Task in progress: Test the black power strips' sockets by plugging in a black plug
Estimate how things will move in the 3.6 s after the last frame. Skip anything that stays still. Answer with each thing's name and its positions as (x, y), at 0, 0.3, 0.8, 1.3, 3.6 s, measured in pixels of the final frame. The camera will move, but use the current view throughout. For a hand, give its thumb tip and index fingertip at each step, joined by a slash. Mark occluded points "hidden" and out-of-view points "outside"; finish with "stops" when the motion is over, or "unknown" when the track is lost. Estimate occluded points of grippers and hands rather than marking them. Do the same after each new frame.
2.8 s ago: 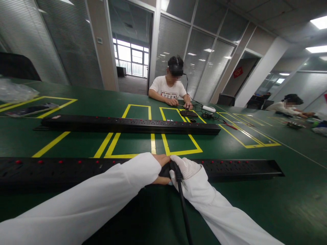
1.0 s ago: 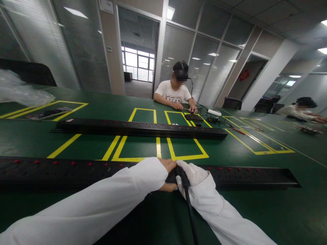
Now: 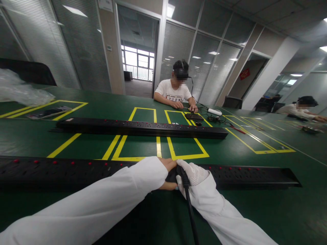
right hand: (180, 175)/(180, 159) (180, 175)/(180, 159) (180, 175)/(180, 159) (180, 175)/(180, 159) (178, 164)/(179, 165)

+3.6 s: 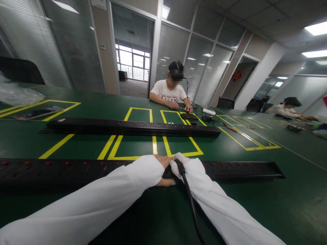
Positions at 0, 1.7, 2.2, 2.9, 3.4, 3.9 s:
black plug with cable: (179, 166) (192, 163) (191, 170) stops
left hand: (173, 182)/(173, 163) (187, 181)/(183, 164) (185, 180)/(183, 161) stops
right hand: (173, 160)/(175, 161) (185, 158)/(179, 151) (184, 165)/(182, 152) (185, 166)/(184, 156) stops

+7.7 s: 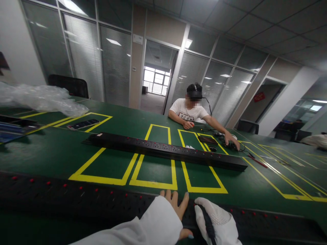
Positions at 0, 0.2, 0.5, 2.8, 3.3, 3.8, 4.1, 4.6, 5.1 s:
black plug with cable: (206, 218) (190, 220) (177, 223) hidden (174, 226) outside outside outside outside
left hand: (190, 234)/(187, 193) (171, 236)/(174, 192) (157, 242)/(164, 196) (156, 208)/(172, 203) (167, 237)/(155, 205) outside/(153, 223) outside/(154, 221) outside/(152, 220) outside
right hand: (198, 206)/(196, 200) (182, 207)/(181, 203) (170, 213)/(172, 210) unknown

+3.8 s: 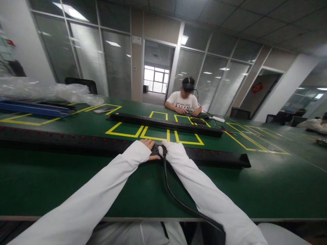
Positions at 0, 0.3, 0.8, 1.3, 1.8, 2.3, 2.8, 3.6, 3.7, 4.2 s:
black plug with cable: (163, 150) (164, 152) (163, 155) (163, 159) (163, 157) (163, 157) (162, 156) (171, 157) (179, 151) (187, 151)
left hand: (159, 157)/(155, 144) (159, 159)/(155, 144) (158, 161)/(154, 144) (159, 161)/(154, 148) (161, 163)/(158, 145) (160, 163)/(157, 145) (160, 163)/(158, 146) (163, 163)/(158, 146) (164, 163)/(158, 145) (165, 165)/(163, 146)
right hand: (160, 148)/(163, 147) (161, 149)/(164, 148) (159, 151)/(164, 150) (159, 155)/(165, 154) (159, 154)/(164, 153) (160, 153)/(165, 152) (159, 154)/(164, 151) (164, 151)/(167, 147) (172, 145)/(173, 144) (182, 144)/(181, 146)

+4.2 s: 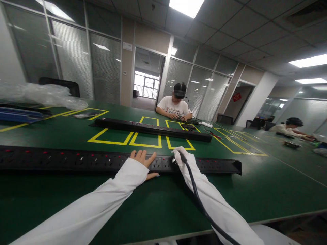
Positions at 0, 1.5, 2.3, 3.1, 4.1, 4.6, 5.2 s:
black plug with cable: (180, 157) (166, 161) (167, 167) stops
left hand: (157, 173)/(155, 153) (164, 168)/(157, 153) (160, 170)/(158, 153) (161, 170)/(157, 153) (162, 171)/(161, 150) stops
right hand: (176, 150)/(174, 153) (164, 163)/(168, 156) (164, 171)/(167, 155) (164, 167)/(165, 157) stops

